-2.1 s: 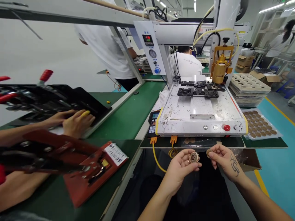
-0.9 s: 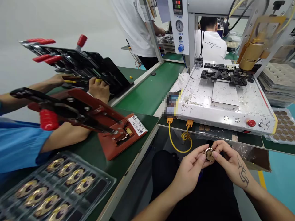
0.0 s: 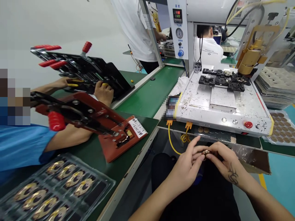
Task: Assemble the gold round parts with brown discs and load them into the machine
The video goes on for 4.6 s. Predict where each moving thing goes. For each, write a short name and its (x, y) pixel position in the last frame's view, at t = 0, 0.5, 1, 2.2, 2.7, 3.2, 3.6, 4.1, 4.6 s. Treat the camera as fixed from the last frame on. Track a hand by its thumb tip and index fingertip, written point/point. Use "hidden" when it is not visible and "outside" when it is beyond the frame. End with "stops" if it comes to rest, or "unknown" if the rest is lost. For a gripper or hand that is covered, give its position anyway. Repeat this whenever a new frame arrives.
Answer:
gold round part: (206, 152) (200, 152) (180, 140) (133, 131) (118, 141) (122, 140) stops
gold round part: (123, 141) (123, 141) hidden (114, 140) outside hidden hidden hidden hidden
gold round part: (83, 187) (83, 187) (83, 187) (83, 187) (83, 187) (83, 187) (83, 187) (83, 187) (73, 189)
brown disc: (206, 153) (198, 154) (165, 152) (114, 138) (92, 150) (92, 159) (92, 159) hidden hidden
red-handled toggle press lever: (56, 121) (56, 121) (56, 121) (56, 121) (56, 121) hidden outside (55, 121) (55, 121)
left hand: (204, 156)/(201, 137) (200, 155)/(200, 156) (107, 137)/(111, 130) (123, 143)/(122, 140) outside unknown
right hand: (208, 155)/(207, 155) (201, 155)/(199, 147) (180, 148)/(175, 138) (129, 136)/(130, 132) (120, 143)/(119, 139) outside (30, 148)/(20, 150) (122, 160)/(117, 152) (170, 154)/(169, 147)

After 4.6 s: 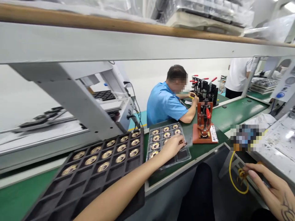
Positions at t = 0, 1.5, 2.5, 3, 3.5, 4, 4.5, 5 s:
gold round part: (183, 142) hidden outside outside stops
gold round part: hidden outside outside outside (272, 200) (271, 199) (275, 197) (285, 205)
clear plastic sheet of brown discs: hidden hidden hidden hidden outside (286, 197) outside (291, 199)
left hand: (185, 144)/(184, 145) outside outside outside (269, 207)/(278, 203) (268, 207)/(277, 204) (273, 204)/(279, 199) (289, 216)/(286, 200)

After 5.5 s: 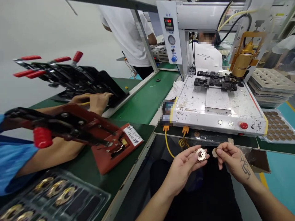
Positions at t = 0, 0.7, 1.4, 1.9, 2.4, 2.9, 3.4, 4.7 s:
gold round part: (117, 151) (117, 151) (117, 151) (117, 151) (117, 151) (117, 151) (117, 151) outside
gold round part: (201, 155) (205, 158) (205, 158) (201, 155) (194, 158) (178, 155) (153, 140) (111, 151)
brown disc: hidden hidden hidden hidden hidden hidden (22, 205) outside
brown disc: (215, 152) (205, 159) (206, 159) (201, 155) (194, 158) (178, 154) (154, 139) (112, 150)
red-handled toggle press lever: (43, 138) (43, 138) (43, 138) (43, 138) (43, 138) (43, 138) outside outside
left hand: (200, 154)/(202, 147) (201, 158)/(205, 148) (205, 162)/(207, 151) (199, 159)/(196, 142) (195, 161)/(195, 161) (148, 153)/(141, 142) outside outside
right hand: (217, 149)/(217, 153) (208, 155)/(211, 162) (208, 156)/(211, 163) (203, 156)/(203, 157) (195, 162)/(194, 150) (182, 160)/(172, 153) (155, 146)/(152, 134) (116, 155)/(106, 153)

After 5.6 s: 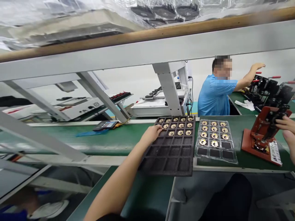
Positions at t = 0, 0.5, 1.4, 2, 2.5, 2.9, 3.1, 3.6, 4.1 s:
gold round part: (214, 144) (214, 144) outside hidden hidden hidden hidden hidden hidden
red-handled toggle press lever: (286, 111) (286, 120) stops
left hand: (164, 130)/(164, 131) (199, 133)/(199, 133) outside unknown

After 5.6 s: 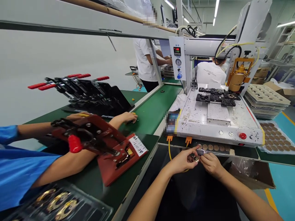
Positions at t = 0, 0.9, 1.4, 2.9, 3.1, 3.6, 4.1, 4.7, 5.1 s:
gold round part: (195, 158) (199, 159) (198, 165) (199, 171) (199, 170) (197, 170) (191, 166) (167, 165) (146, 153)
brown disc: hidden (214, 156) (212, 162) (200, 172) (200, 171) (198, 170) (192, 166) (170, 162) (153, 148)
red-handled toggle press lever: (75, 144) (75, 144) (75, 144) (75, 144) (75, 144) (75, 144) (75, 144) (75, 144) (41, 106)
left hand: (196, 165)/(197, 159) (204, 168)/(198, 156) (196, 163)/(199, 159) (198, 171)/(202, 161) (198, 171)/(203, 161) (199, 174)/(199, 159) (194, 169)/(194, 167) (119, 154)/(122, 152) (13, 95)/(30, 122)
right hand: (201, 161)/(197, 162) (214, 154)/(212, 152) (212, 159)/(214, 162) (203, 168)/(207, 174) (203, 167)/(207, 174) (202, 171)/(199, 168) (193, 166)/(193, 162) (176, 164)/(166, 158) (157, 152)/(153, 143)

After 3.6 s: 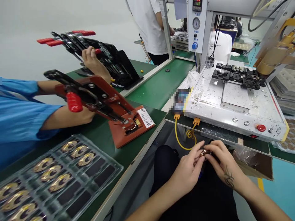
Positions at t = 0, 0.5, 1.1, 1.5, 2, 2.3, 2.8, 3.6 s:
gold round part: (204, 152) (199, 148) (175, 143) (153, 125) (131, 124) (132, 122) (111, 136) (111, 136)
gold round part: (131, 130) (131, 130) (131, 130) (131, 130) (130, 126) (131, 125) outside (53, 180)
brown disc: hidden hidden hidden (98, 139) (112, 133) (113, 131) hidden hidden
brown disc: (204, 153) (199, 148) (178, 140) (160, 122) (137, 122) (137, 120) (121, 130) hidden
red-handled toggle press lever: (74, 102) (74, 102) (74, 102) (19, 40) (67, 66) (67, 66) (67, 66) (75, 100)
left hand: (205, 156)/(206, 142) (201, 151)/(201, 149) (120, 120)/(124, 118) outside (123, 135)/(125, 134) (128, 133)/(127, 130) outside outside/(15, 187)
right hand: (208, 154)/(205, 150) (201, 149)/(200, 144) (183, 143)/(174, 135) (164, 127)/(160, 117) (142, 126)/(139, 124) (138, 125)/(138, 123) (121, 121)/(130, 120) (68, 133)/(42, 125)

